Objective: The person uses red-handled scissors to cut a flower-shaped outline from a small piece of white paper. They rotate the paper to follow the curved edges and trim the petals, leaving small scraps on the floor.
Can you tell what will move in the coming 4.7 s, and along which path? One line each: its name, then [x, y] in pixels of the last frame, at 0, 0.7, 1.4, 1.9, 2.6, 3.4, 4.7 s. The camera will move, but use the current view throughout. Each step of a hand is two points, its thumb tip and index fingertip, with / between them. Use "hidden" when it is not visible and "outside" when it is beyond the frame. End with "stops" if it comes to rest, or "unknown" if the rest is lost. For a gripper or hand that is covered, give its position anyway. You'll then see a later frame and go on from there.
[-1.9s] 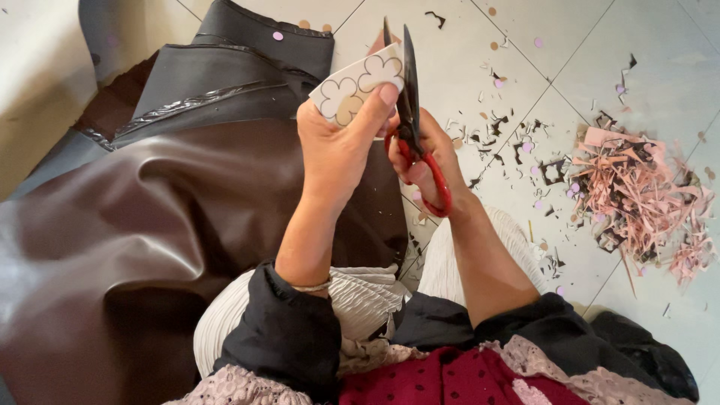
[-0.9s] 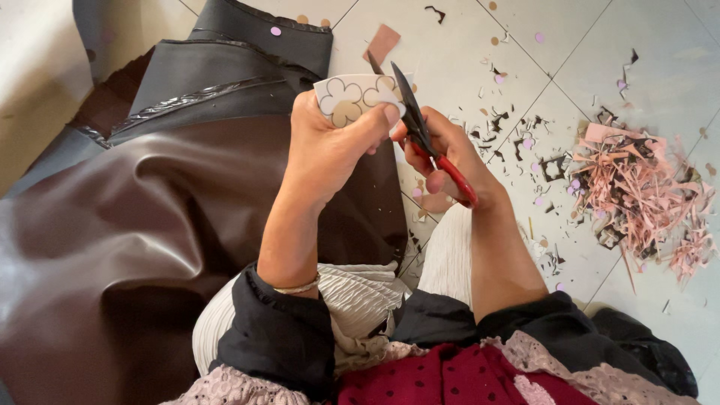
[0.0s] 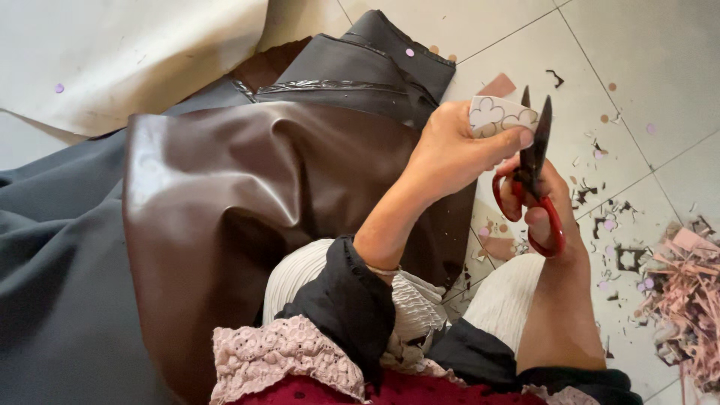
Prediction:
red-handled scissors: [530, 180] [505, 181] [497, 192] [493, 197] [492, 199] [495, 202] [500, 201]
white paper with flower outlines: [502, 117] [475, 123] [463, 129] [462, 140] [470, 150] [470, 152] [459, 152]
left hand: [525, 134]/[511, 144] [498, 139]/[488, 146] [483, 135]/[480, 134] [483, 147]/[478, 145] [490, 156]/[481, 158] [486, 158]/[479, 160] [481, 154]/[474, 152]
right hand: [544, 220]/[506, 170] [507, 206]/[481, 174] [505, 216]/[472, 174] [520, 238]/[463, 179] [509, 239]/[461, 179] [519, 246]/[460, 187] [500, 237]/[472, 208]

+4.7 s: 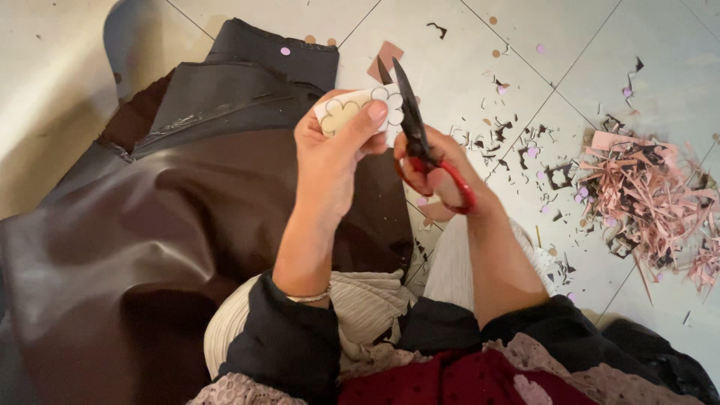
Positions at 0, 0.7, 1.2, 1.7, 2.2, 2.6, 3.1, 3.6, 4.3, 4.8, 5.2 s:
red-handled scissors: [417, 142] [408, 148] [404, 147] [404, 152] [398, 166] [404, 145] [404, 152] [411, 155] [421, 158] [431, 162] [432, 162]
white paper with flower outlines: [360, 110] [349, 114] [345, 99] [351, 106] [345, 120] [330, 113] [300, 73] [307, 71] [320, 76] stops
left hand: [378, 105]/[375, 106] [357, 100]/[363, 100] [374, 110]/[369, 107] [383, 118]/[371, 111] [376, 132]/[366, 125] [361, 127]/[349, 116] [335, 97]/[321, 79] [345, 100]/[326, 77] [350, 108]/[335, 81] [352, 117]/[337, 94] [354, 118]/[341, 94]
right hand: [424, 174]/[400, 158] [393, 173]/[392, 156] [406, 172]/[385, 148] [402, 177]/[384, 148] [415, 201]/[380, 168] [418, 182]/[387, 152] [394, 192]/[390, 157] [400, 200]/[400, 162] [412, 207]/[403, 162] [412, 202]/[413, 163] [413, 202]/[422, 166]

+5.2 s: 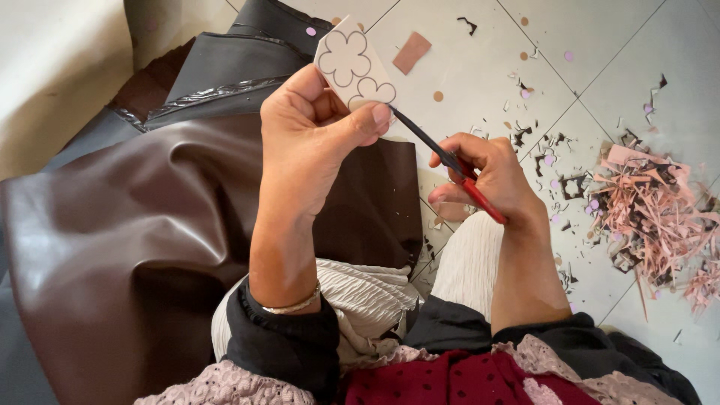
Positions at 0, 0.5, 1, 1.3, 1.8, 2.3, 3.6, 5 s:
white paper with flower outlines: [353, 65] [350, 66] [339, 74] [381, 97] [395, 109] [392, 113] [400, 127] [403, 131]
left hand: [385, 107]/[373, 81] [379, 108]/[367, 84] [371, 95]/[360, 83] [410, 115]/[397, 101] [422, 134]/[401, 100] [418, 131]/[396, 101] [410, 124]/[391, 115] [414, 129]/[396, 116]
right hand: [427, 200]/[439, 164] [423, 196]/[437, 170] [455, 196]/[421, 141] [448, 196]/[411, 135] [484, 200]/[410, 130] [482, 209]/[410, 126] [483, 192]/[405, 129] [484, 193]/[416, 139]

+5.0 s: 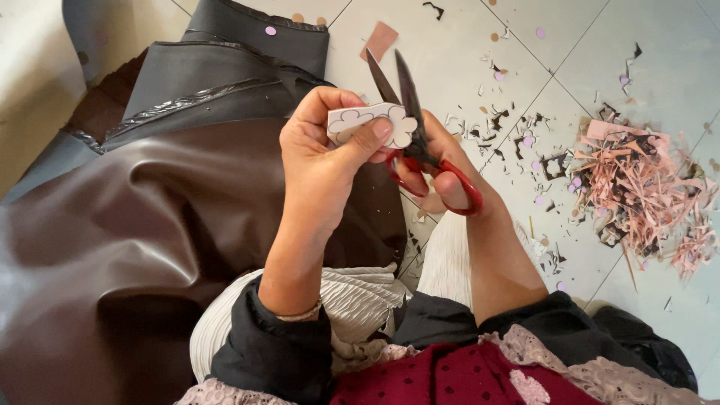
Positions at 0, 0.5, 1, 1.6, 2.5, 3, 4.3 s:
white paper with flower outlines: [371, 124] [327, 88] [313, 61] [321, 54] [329, 64] [321, 62] [326, 69]
left hand: [382, 121]/[362, 109] [343, 100]/[328, 84] [331, 85]/[308, 53] [337, 86]/[308, 45] [344, 91]/[325, 54] [344, 92]/[325, 56] [344, 98]/[332, 71]
right hand: [456, 181]/[390, 130] [432, 178]/[398, 134] [410, 192]/[408, 140] [421, 192]/[410, 145] [428, 191]/[418, 150] [416, 176]/[407, 151] [422, 194]/[409, 168]

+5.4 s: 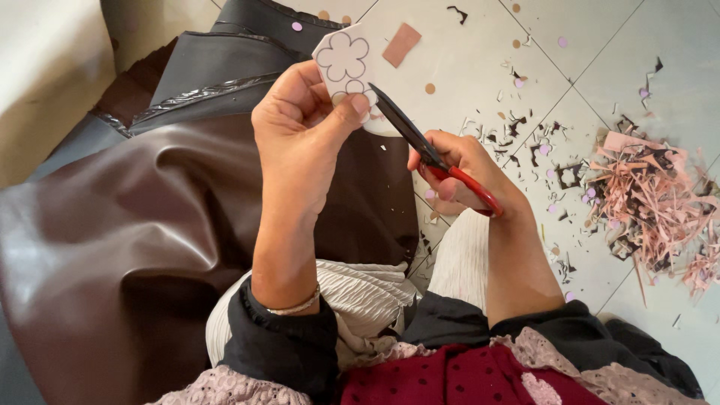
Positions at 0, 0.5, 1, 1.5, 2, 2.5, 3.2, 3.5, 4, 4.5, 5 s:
red-handled scissors: [431, 156] [433, 160] [430, 154] [429, 151] [432, 153] [431, 155] [461, 108] [466, 105] [450, 106] [441, 102] [411, 98]
white paper with flower outlines: [345, 68] [347, 69] [343, 66] [353, 74] [359, 74] [358, 74] [369, 96] [409, 117] [398, 142] [391, 141] [365, 141]
left hand: [362, 95]/[351, 68] [367, 98]/[353, 69] [361, 95]/[348, 67] [365, 94]/[357, 72] [373, 99]/[363, 74] [368, 98]/[361, 74] [374, 96]/[364, 89] [415, 126]/[402, 114] [403, 118]/[405, 120] [380, 129]/[381, 122] [340, 131]/[342, 121]
right hand: [449, 191]/[415, 169] [426, 191]/[423, 178] [415, 190]/[418, 170] [423, 186]/[411, 159] [417, 190]/[421, 169] [410, 184]/[421, 174] [437, 133]/[435, 94] [430, 123]/[442, 90] [419, 133]/[428, 98] [415, 127]/[419, 94] [387, 115]/[388, 82]

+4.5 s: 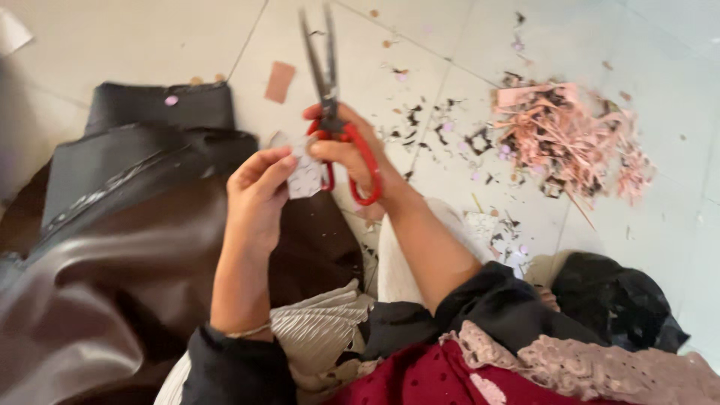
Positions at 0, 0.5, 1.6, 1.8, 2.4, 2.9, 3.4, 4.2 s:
red-handled scissors: [331, 118] [304, 123] [322, 115] [346, 105] [351, 109] [337, 144] stops
white paper with flower outlines: [303, 168] [281, 175] [286, 165] [306, 149] [272, 114] [236, 98] [240, 94] [245, 94]
left hand: [290, 159]/[289, 153] [257, 174]/[255, 165] [281, 163]/[276, 156] [296, 150]/[293, 140] [279, 130]/[264, 103] [243, 114]/[218, 91] [246, 110]/[221, 86] [249, 111]/[227, 88]
right hand: [316, 148]/[309, 118] [286, 147]/[278, 117] [299, 138]/[295, 103] [324, 132]/[323, 99] [334, 132]/[332, 109] [328, 177]/[331, 151] [322, 177]/[326, 152] [322, 177]/[335, 158]

